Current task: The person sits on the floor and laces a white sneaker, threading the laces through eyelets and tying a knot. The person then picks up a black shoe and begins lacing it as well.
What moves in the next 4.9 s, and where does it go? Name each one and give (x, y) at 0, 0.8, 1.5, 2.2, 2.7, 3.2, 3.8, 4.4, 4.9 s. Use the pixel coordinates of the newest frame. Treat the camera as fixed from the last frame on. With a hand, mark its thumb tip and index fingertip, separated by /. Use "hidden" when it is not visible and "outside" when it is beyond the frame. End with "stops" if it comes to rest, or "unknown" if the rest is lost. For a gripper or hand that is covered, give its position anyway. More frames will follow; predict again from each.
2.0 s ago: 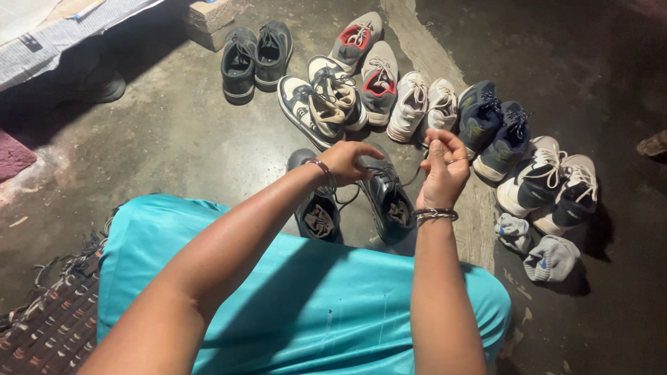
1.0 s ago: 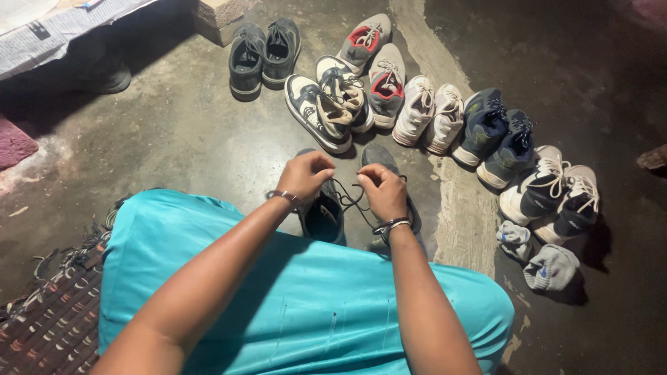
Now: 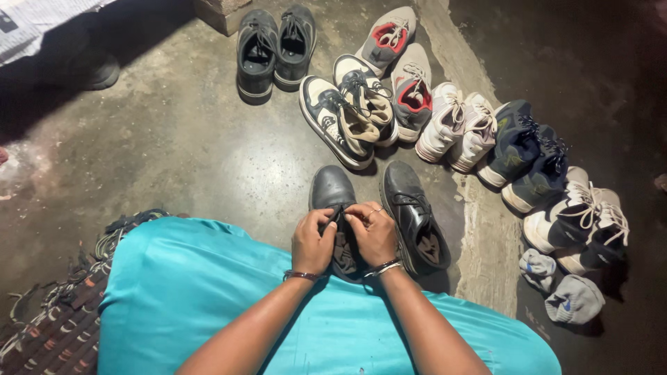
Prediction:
black shoelace: (340, 211) (339, 214) (341, 212) (342, 212) (345, 212) (343, 211) (331, 215) stops
left hand: (332, 224)/(327, 222) (328, 220)/(326, 219) (334, 214)/(323, 207) (336, 219)/(334, 209) (339, 218)/(338, 215) (313, 193)/(312, 190) (301, 206)/(294, 179) (264, 189)/(265, 190) (266, 191)/(265, 191)
right hand: (350, 216)/(350, 211) (349, 214)/(352, 214) (350, 215)/(353, 212) (347, 217)/(349, 214) (349, 214)/(351, 208) (372, 201)/(370, 197) (379, 197)/(377, 193) (362, 232)/(357, 220) (378, 241)/(381, 238)

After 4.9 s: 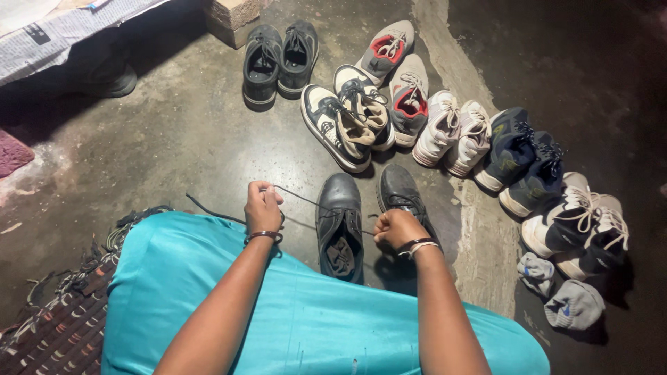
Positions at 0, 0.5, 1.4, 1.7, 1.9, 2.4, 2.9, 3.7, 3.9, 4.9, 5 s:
black shoelace: (329, 210) (341, 214) (344, 216) (348, 215) (346, 214) (342, 213) (372, 235) (376, 240) (374, 240) (358, 206) (358, 202)
left hand: (271, 189)/(270, 189) (273, 189)/(270, 186) (289, 209)/(284, 207) (267, 184)/(263, 180) (210, 136)/(207, 136) (282, 146)/(285, 138) (385, 210)/(383, 201) (345, 190)/(346, 180) (350, 184)/(347, 156) (345, 225)/(339, 215) (347, 225)/(341, 214)
right hand: (377, 238)/(380, 234) (450, 201)/(441, 200) (470, 200)/(474, 198) (466, 200)/(470, 191) (466, 199)/(467, 193) (407, 213)/(408, 206) (391, 219)/(383, 210) (431, 188)/(433, 180) (427, 188)/(436, 179) (366, 207)/(364, 206) (365, 206)/(362, 205)

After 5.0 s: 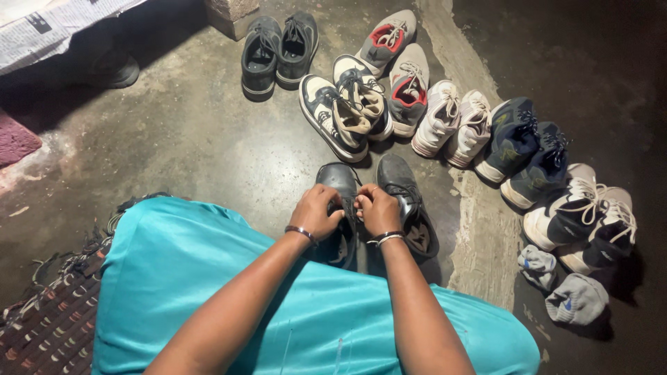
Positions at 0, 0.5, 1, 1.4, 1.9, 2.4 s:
black shoelace: (353, 192) (348, 192) (344, 199) (341, 199) (332, 199) (306, 196)
left hand: (341, 213)/(335, 203) (342, 214)/(338, 206) (343, 209)/(339, 205) (342, 206)/(337, 204) (304, 184)/(301, 187) (148, 149)/(144, 150)
right hand: (360, 196)/(357, 194) (356, 200)/(350, 194) (353, 201)/(349, 193) (351, 202)/(349, 191) (391, 176)/(389, 168) (391, 172)/(388, 165)

